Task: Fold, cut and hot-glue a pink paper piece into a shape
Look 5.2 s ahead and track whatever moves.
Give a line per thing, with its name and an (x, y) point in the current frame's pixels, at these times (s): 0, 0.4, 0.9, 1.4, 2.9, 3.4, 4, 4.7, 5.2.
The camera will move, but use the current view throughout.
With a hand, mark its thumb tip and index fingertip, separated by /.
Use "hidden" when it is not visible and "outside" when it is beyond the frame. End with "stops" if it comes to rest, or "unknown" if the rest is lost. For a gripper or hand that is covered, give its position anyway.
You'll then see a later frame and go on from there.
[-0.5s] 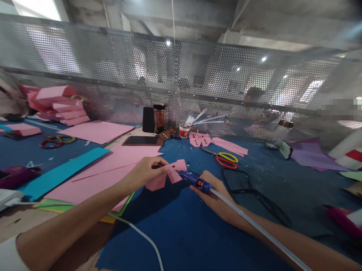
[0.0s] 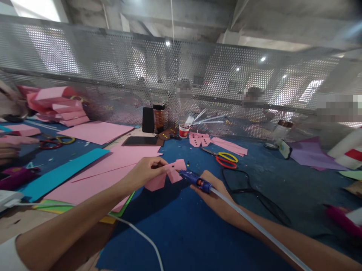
blue hot glue gun: (196, 181) (196, 180) (196, 180) (199, 177) (203, 161) (202, 161) (201, 162) (198, 155) (184, 151)
folded pink paper shape with black dots: (169, 172) (169, 172) (168, 172) (168, 171) (152, 153) (153, 153) (153, 152) (152, 151) (150, 148)
left hand: (172, 167)/(170, 170) (171, 167)/(170, 170) (172, 167)/(170, 170) (171, 166)/(169, 170) (154, 151)/(154, 151) (154, 151)/(153, 152) (153, 150)/(153, 151) (152, 149)/(152, 150) (148, 146)/(148, 149)
right hand: (195, 186)/(202, 189) (195, 186)/(203, 189) (195, 186)/(203, 189) (194, 183)/(198, 186) (202, 168)/(206, 172) (202, 168)/(205, 171) (201, 170)/(201, 169) (195, 163)/(194, 165) (181, 158)/(182, 158)

